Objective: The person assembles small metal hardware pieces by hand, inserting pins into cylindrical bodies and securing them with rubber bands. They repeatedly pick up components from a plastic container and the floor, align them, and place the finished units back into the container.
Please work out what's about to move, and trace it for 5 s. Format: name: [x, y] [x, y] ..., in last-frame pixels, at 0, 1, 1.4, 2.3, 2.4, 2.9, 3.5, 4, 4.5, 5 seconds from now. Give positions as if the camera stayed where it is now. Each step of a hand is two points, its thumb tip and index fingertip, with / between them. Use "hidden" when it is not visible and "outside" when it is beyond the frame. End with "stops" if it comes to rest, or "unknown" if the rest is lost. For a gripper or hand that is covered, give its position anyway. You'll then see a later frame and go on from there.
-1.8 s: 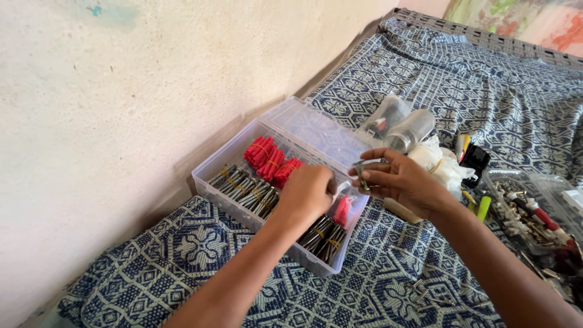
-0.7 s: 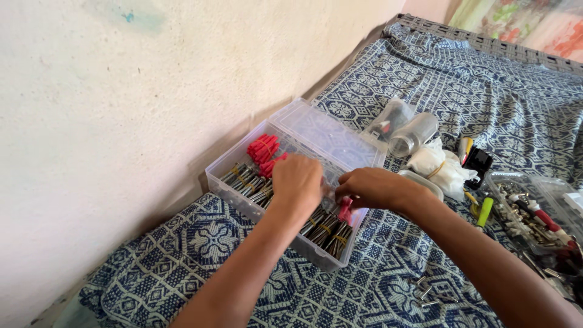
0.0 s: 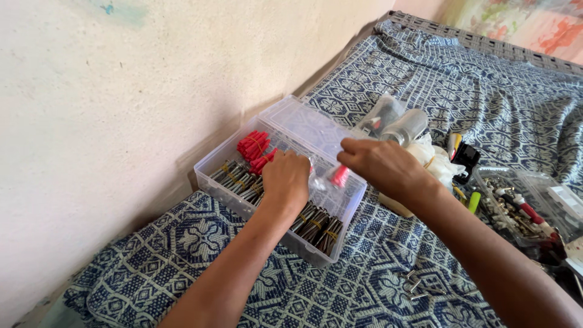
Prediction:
clear bag of red wall plugs: [332, 179] [303, 186] [292, 180] [292, 182] [291, 181] [292, 181] [300, 179] stops
left hand: [300, 173]/[303, 172] [276, 160]/[276, 149] [255, 152]/[260, 143] [254, 161]/[266, 148] [253, 154]/[265, 149] [266, 153]/[267, 153] [290, 174]/[284, 173] [304, 179]/[306, 175] [343, 192]/[340, 183] [416, 286]/[414, 287]
right hand: [356, 165]/[344, 160] [319, 189]/[299, 163] [303, 182]/[298, 158] [300, 189]/[280, 153] [298, 191]/[278, 156] [298, 191]/[276, 161] [307, 186]/[300, 153] [319, 198]/[318, 193] [368, 204]/[364, 197] [466, 302]/[460, 292]

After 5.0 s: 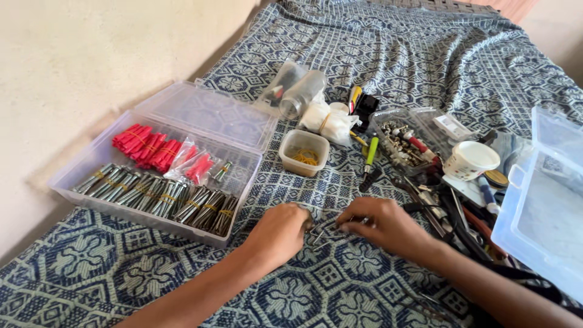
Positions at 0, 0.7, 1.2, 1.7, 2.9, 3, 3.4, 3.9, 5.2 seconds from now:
bunch of short silver screws: [320, 235] [317, 228] [311, 231] [308, 218] [321, 207] [319, 208] [314, 206] [318, 216] [312, 216]
left hand: [306, 228]/[305, 230] [297, 229]/[297, 228] [296, 215]/[297, 203] [301, 205]/[303, 197] [314, 209]/[312, 192] [312, 208]/[311, 191] [307, 194]/[303, 183] [312, 212]/[313, 206] [311, 221]/[306, 213]
right hand: [344, 229]/[341, 222] [339, 215]/[329, 206] [320, 223]/[313, 218] [318, 236]/[314, 231] [328, 212]/[320, 208] [327, 213]/[319, 209] [323, 217]/[317, 208] [323, 222]/[319, 212] [325, 218]/[320, 211]

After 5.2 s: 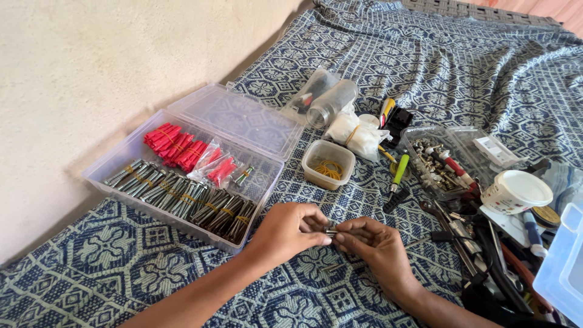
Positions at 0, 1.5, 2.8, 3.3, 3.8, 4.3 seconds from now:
left hand: [329, 240]/[324, 231] [320, 223]/[326, 218] [334, 232]/[331, 226] stops

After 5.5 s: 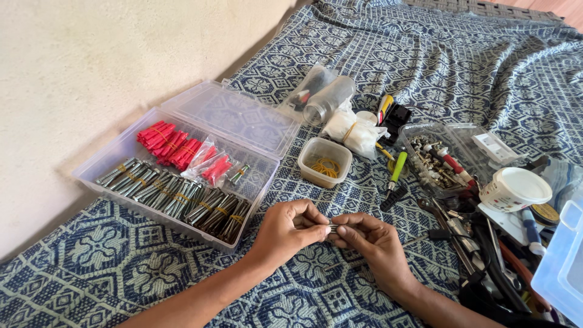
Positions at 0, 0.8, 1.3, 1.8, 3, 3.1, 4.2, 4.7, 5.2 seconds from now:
bunch of short silver screws: [332, 229] [336, 218] [336, 220] [331, 227] [329, 228] [329, 228] [325, 220] [308, 200] [309, 199]
small plastic tub of rubber bands: [324, 162] [324, 162] [324, 162] [324, 162] [324, 162] [324, 162] [324, 162] [326, 178] [333, 188]
left hand: [326, 230]/[324, 225] [339, 270]/[324, 258] [333, 252]/[328, 249] [322, 229]/[322, 222] [323, 232]/[324, 227] [325, 232]/[325, 228] [322, 224]/[322, 220] [306, 204]/[305, 203] [306, 204]/[306, 203]
right hand: [344, 231]/[336, 221] [352, 224]/[348, 211] [349, 225]/[344, 213] [340, 233]/[334, 219] [341, 233]/[335, 224] [341, 232]/[335, 224] [338, 196]/[334, 176] [333, 217]/[326, 203] [339, 226]/[336, 216]

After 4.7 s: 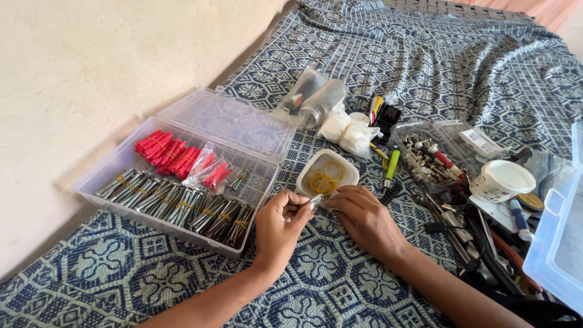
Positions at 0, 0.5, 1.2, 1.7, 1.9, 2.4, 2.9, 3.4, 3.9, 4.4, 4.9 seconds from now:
bunch of short silver screws: [312, 201] [313, 200] [318, 208] [321, 206] [329, 209] [332, 204] [334, 205] [338, 217] [346, 226] [344, 265] hidden
small plastic tub of rubber bands: [328, 179] [336, 188] [346, 189] stops
yellow rubber band: hidden hidden hidden [347, 192] [358, 191] [369, 188] [360, 195] [349, 204] [341, 213] [343, 237] hidden
left hand: [310, 205]/[309, 204] [310, 205]/[310, 204] [317, 211]/[316, 211] [318, 212]/[317, 211] [324, 215]/[323, 212] [326, 206]/[324, 204] [325, 210]/[325, 205] [328, 218]/[330, 212] [334, 228]/[336, 220] [333, 263]/[339, 261] [333, 241]/[333, 236]
right hand: [337, 216]/[329, 203] [344, 225]/[340, 215] [346, 205]/[343, 190] [352, 192]/[351, 187] [362, 185]/[360, 190] [387, 180]/[356, 183] [349, 219]/[350, 178] [334, 242]/[345, 187] [344, 233]/[341, 211] [341, 231]/[344, 222] [351, 245]/[336, 211]

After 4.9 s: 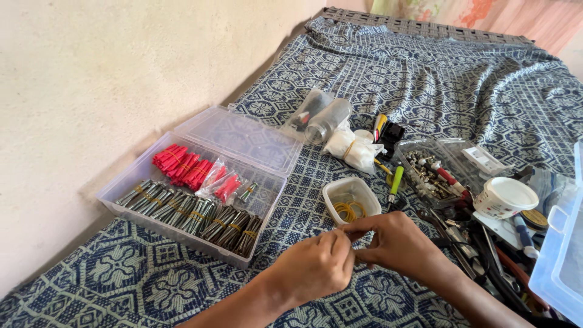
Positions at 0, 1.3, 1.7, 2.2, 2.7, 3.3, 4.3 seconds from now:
bunch of short silver screws: hidden [345, 240] [354, 239] [338, 223] [348, 239] [350, 221] [343, 237]
yellow rubber band: hidden hidden [363, 249] hidden hidden hidden [342, 236]
left hand: [336, 251]/[337, 246] [336, 244]/[340, 236] [345, 246]/[340, 239] [344, 244]/[335, 237] [340, 241]/[342, 234] [329, 239]/[329, 232] [333, 242]/[335, 233]
right hand: [354, 255]/[339, 223] [359, 278]/[353, 217] [351, 266]/[339, 243] [371, 270]/[376, 261] [351, 266]/[343, 218] [340, 251]/[347, 221] [339, 251]/[365, 166]

